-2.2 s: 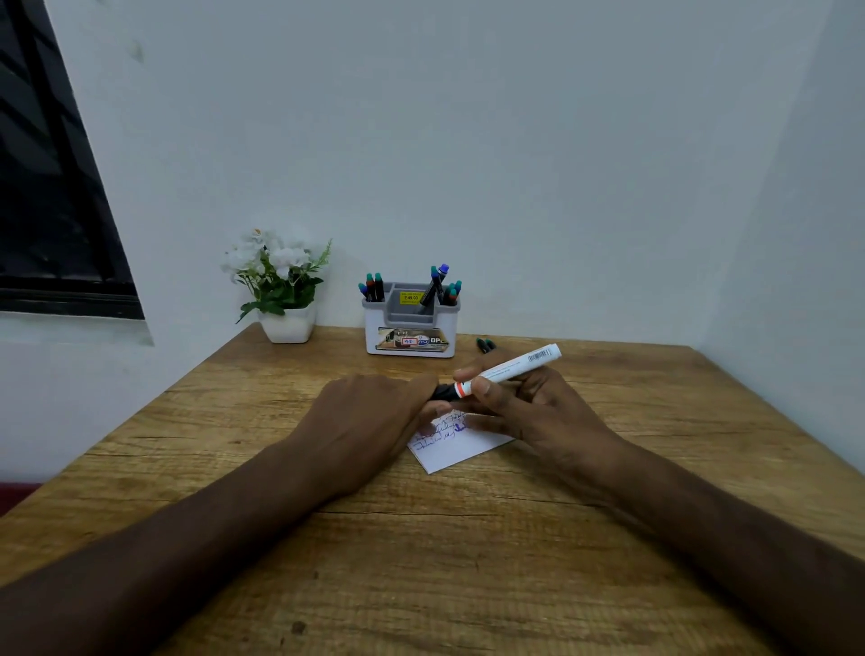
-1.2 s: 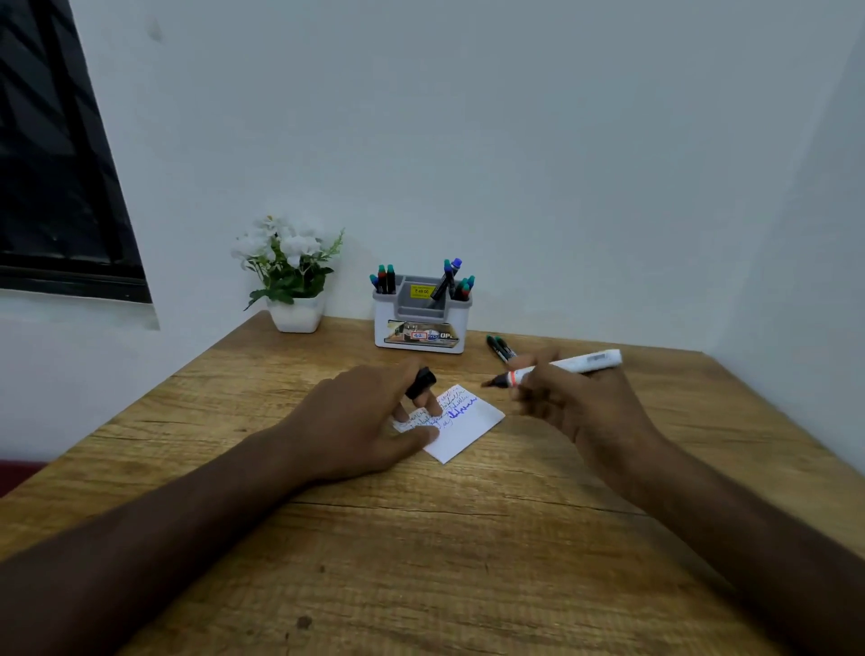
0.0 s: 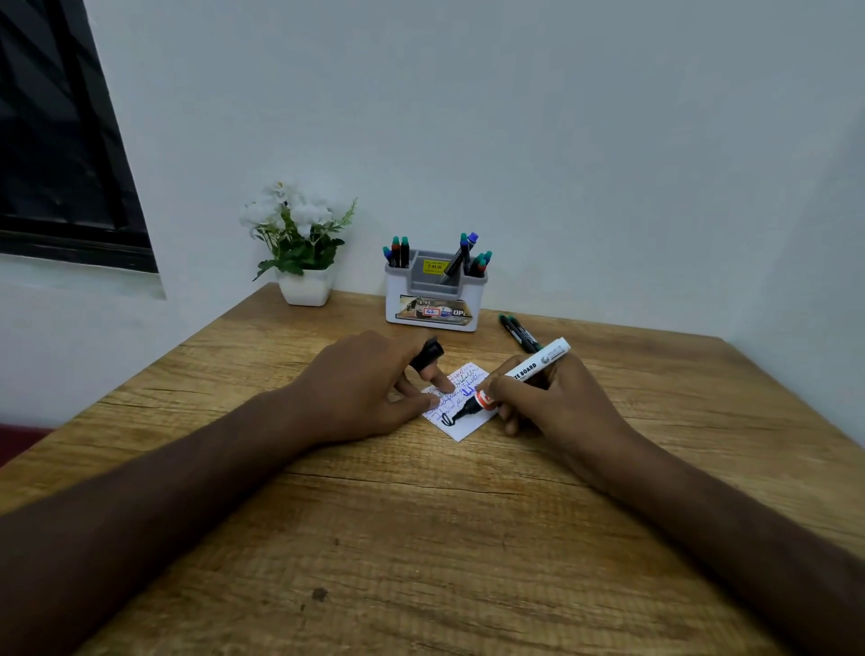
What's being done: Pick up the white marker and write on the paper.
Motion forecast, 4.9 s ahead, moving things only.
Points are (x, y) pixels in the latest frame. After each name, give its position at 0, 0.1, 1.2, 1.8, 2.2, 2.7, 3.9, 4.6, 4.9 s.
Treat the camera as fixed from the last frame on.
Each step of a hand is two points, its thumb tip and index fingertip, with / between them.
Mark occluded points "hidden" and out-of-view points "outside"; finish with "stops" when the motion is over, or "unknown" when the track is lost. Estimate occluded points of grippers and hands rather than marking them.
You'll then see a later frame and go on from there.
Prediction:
white marker: (514, 377) (514, 378) (516, 373) (527, 368) (531, 366) (539, 363) (551, 356) (527, 341) (518, 344)
short black marker cap: (426, 356) (426, 356) (427, 356) (427, 356) (427, 356) (427, 356) (426, 357) (441, 361) (442, 367)
left hand: (443, 401)/(438, 379) (444, 400)/(445, 380) (445, 400)/(441, 380) (444, 400)/(437, 378) (444, 400)/(432, 378) (442, 400)/(431, 380) (441, 402)/(436, 380) (457, 367)/(446, 375) (453, 381)/(443, 374)
right hand: (485, 386)/(487, 398) (486, 386)/(488, 396) (488, 379)/(492, 388) (502, 377)/(502, 385) (503, 377)/(503, 384) (514, 375)/(510, 386) (527, 363)/(524, 371) (536, 341)/(525, 335) (529, 345)/(514, 339)

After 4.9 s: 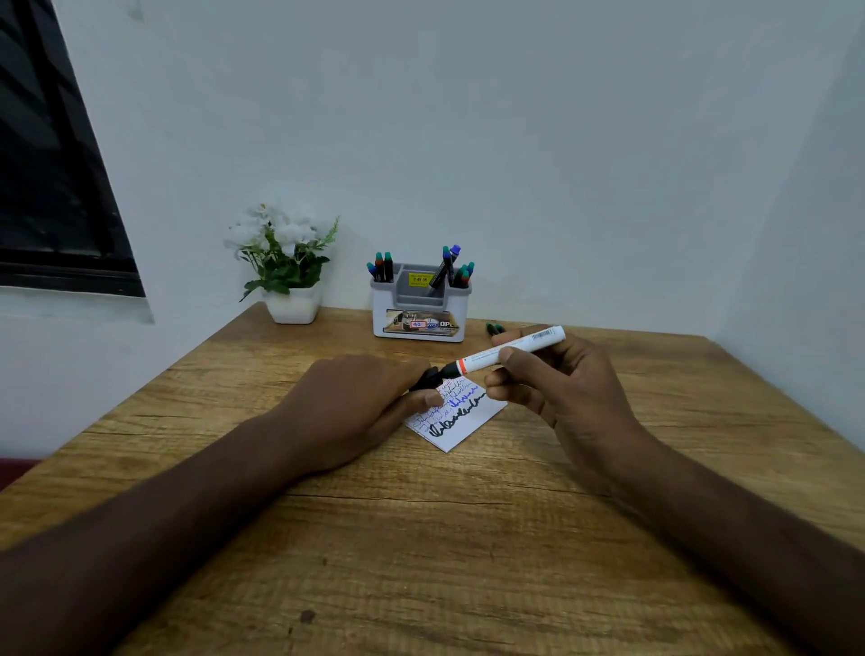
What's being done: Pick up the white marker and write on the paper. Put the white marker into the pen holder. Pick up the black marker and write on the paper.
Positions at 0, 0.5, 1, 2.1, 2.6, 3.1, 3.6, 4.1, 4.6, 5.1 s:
white marker: (500, 354) (496, 359) (488, 347) (428, 277) stops
black marker with teal end: (491, 330) (491, 330) (491, 330) (491, 330) (518, 345) (496, 360) (514, 349) (500, 359) (537, 346) (498, 386)
slim black marker cap: hidden hidden hidden hidden hidden hidden (503, 408) (449, 379) (431, 378) (422, 370)
left hand: (438, 393)/(429, 387) (441, 392)/(434, 385) (451, 408)/(437, 385) (431, 421)/(452, 403) (434, 420)/(455, 401) (438, 424)/(456, 402) (469, 427)/(460, 386) (449, 388)/(458, 367) (450, 409)/(429, 399) (447, 426)/(423, 404)
right hand: (510, 355)/(496, 349) (497, 364)/(489, 358) (488, 349)/(489, 330) (476, 217)/(469, 208) (519, 369)/(523, 361) (520, 366)/(515, 360) (515, 380)/(498, 387) (470, 371)/(454, 367) (511, 352)/(501, 362) (471, 408)/(472, 413)

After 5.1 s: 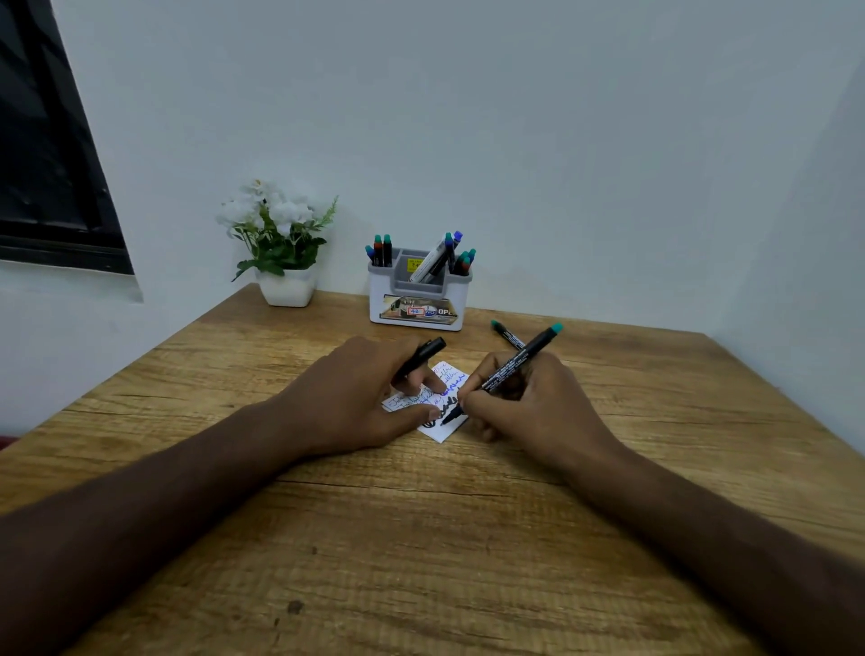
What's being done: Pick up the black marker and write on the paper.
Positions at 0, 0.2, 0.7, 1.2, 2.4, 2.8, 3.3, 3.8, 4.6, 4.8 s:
black marker with teal end: (503, 373) (494, 379) (496, 378) (503, 370) (510, 363) (513, 359) (513, 356) (515, 355) (568, 333) (548, 323)
left hand: (444, 415)/(420, 391) (443, 414)/(422, 389) (447, 415)/(422, 387) (446, 415)/(423, 387) (446, 413)/(418, 387) (446, 413)/(421, 387) (445, 414)/(419, 388) (447, 414)/(437, 387) (443, 412)/(417, 390) (441, 372)/(433, 382)
right hand: (469, 397)/(470, 402) (454, 402)/(458, 404) (457, 402)/(460, 407) (465, 392)/(467, 394) (476, 389)/(473, 390) (481, 387)/(477, 389) (478, 381)/(475, 385) (482, 381)/(479, 387) (530, 344)/(523, 341) (532, 333)/(514, 330)

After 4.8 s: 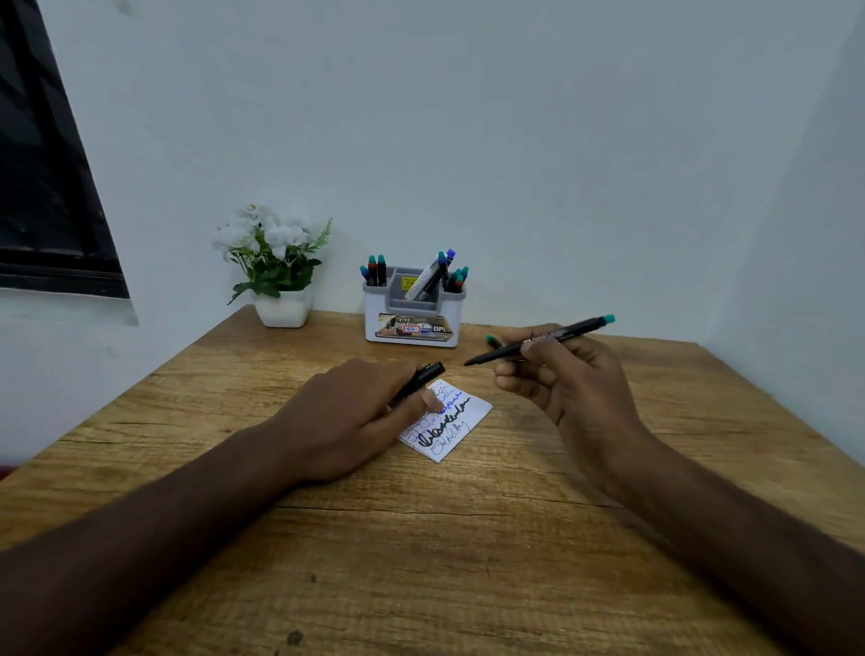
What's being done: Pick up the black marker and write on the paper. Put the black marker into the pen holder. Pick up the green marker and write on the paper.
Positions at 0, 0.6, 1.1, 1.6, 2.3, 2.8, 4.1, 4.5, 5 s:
black marker with teal end: (541, 341) (511, 350) (491, 357) (497, 288) (378, 254) (377, 261) hidden hidden hidden
green marker with black barrel: (496, 344) (496, 344) (496, 344) (496, 344) (496, 344) (496, 344) (494, 366) (558, 318) (524, 374)
slim black marker cap: (419, 381) (430, 381) (446, 383) (449, 327) hidden hidden hidden hidden hidden
green marker cap: hidden hidden hidden hidden (524, 370) hidden (442, 389) (427, 392) (430, 386)
left hand: (437, 391)/(430, 401) (437, 391)/(424, 409) (447, 396)/(432, 403) (449, 437)/(439, 386) (445, 432)/(438, 388) (446, 428)/(445, 404) (444, 398)/(436, 420) (457, 412)/(443, 424) (454, 438)/(445, 410)
right hand: (526, 349)/(508, 348) (504, 357)/(497, 355) (473, 374)/(465, 371) (489, 302)/(521, 258) (386, 247)/(379, 232) (515, 344)/(509, 328) (470, 378)/(450, 372) (544, 314)/(522, 332) (491, 384)/(493, 391)

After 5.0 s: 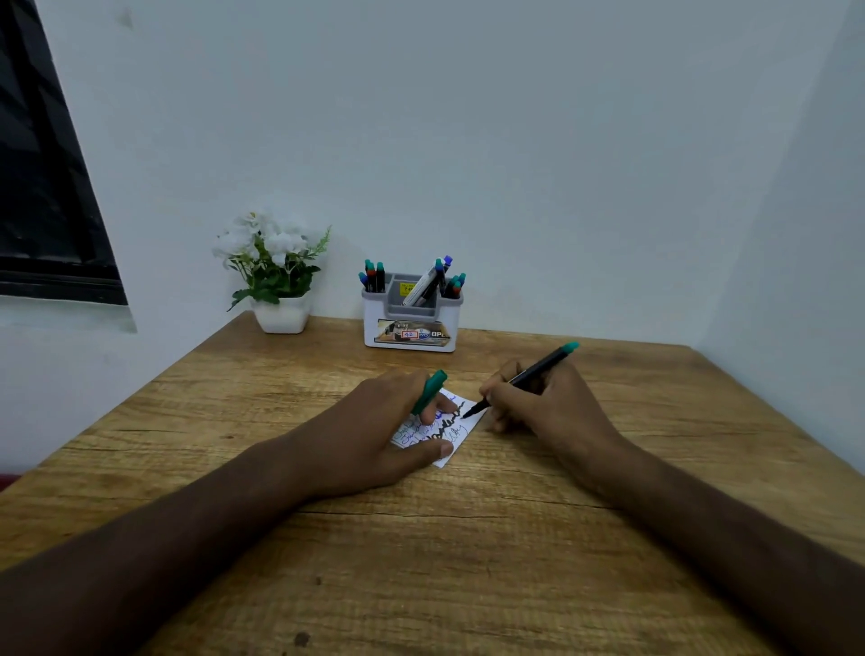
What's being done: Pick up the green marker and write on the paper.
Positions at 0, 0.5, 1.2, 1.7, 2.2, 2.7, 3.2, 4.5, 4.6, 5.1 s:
green marker with black barrel: (522, 379) (518, 381) (519, 377) (520, 373) (516, 363) (517, 361) (505, 371) (537, 343) (531, 344) (512, 348)
left hand: (454, 442)/(444, 415) (453, 447)/(438, 423) (452, 444)/(432, 426) (453, 444)/(435, 425) (452, 444)/(432, 426) (452, 444)/(437, 422) (451, 444)/(436, 423) (436, 408)/(429, 422) (434, 406)/(436, 419) (442, 409)/(433, 424)
right hand: (489, 388)/(492, 395) (489, 387)/(488, 397) (486, 386)/(486, 390) (488, 381)/(486, 390) (489, 378)/(481, 379) (491, 376)/(483, 379) (478, 390)/(474, 392) (515, 355)/(516, 348) (522, 346)/(510, 347) (510, 348)/(494, 353)

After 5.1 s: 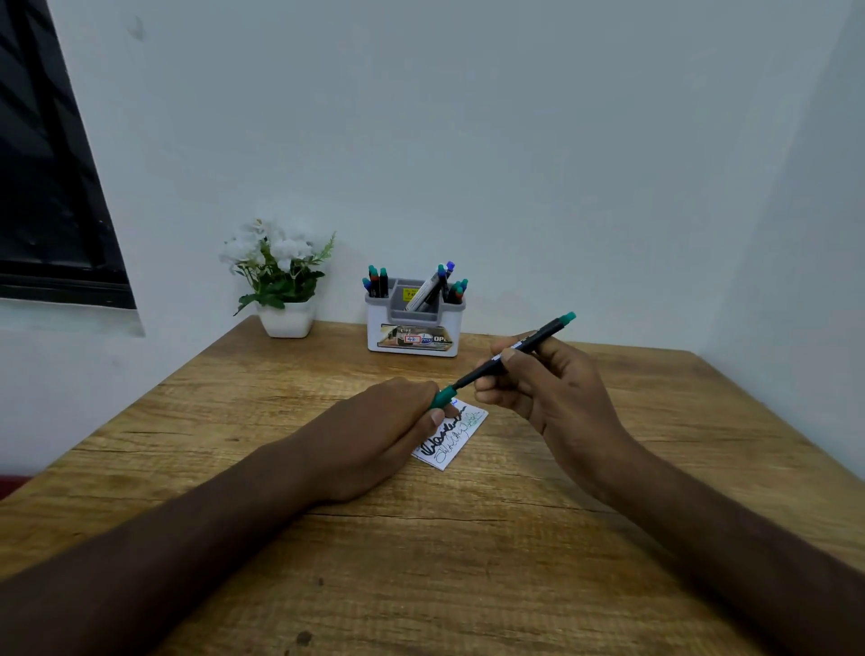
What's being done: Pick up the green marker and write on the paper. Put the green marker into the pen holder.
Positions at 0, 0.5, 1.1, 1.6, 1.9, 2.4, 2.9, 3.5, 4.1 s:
green marker with black barrel: (511, 353) (485, 372) (442, 211) (411, 256) (396, 268) stops
small white paper with writing: (445, 431) (445, 431) (445, 431) (445, 431) (445, 431) (438, 437) (470, 429) stops
green marker cap: (442, 398) (445, 401) (418, 250) hidden hidden hidden hidden hidden hidden
left hand: (442, 413)/(434, 428) (444, 414)/(436, 430) (455, 438)/(452, 403) (452, 435)/(450, 399) (449, 435)/(449, 401) (413, 425)/(457, 421) (436, 435)/(433, 388) (436, 432)/(439, 384) (436, 425)/(433, 382)
right hand: (510, 353)/(494, 358) (468, 382)/(457, 386) (451, 203)/(466, 169) (416, 234)/(419, 236) (428, 223)/(437, 236) (468, 434)/(461, 393) (492, 435)/(503, 400) (516, 435)/(521, 394) (514, 423)/(519, 385)

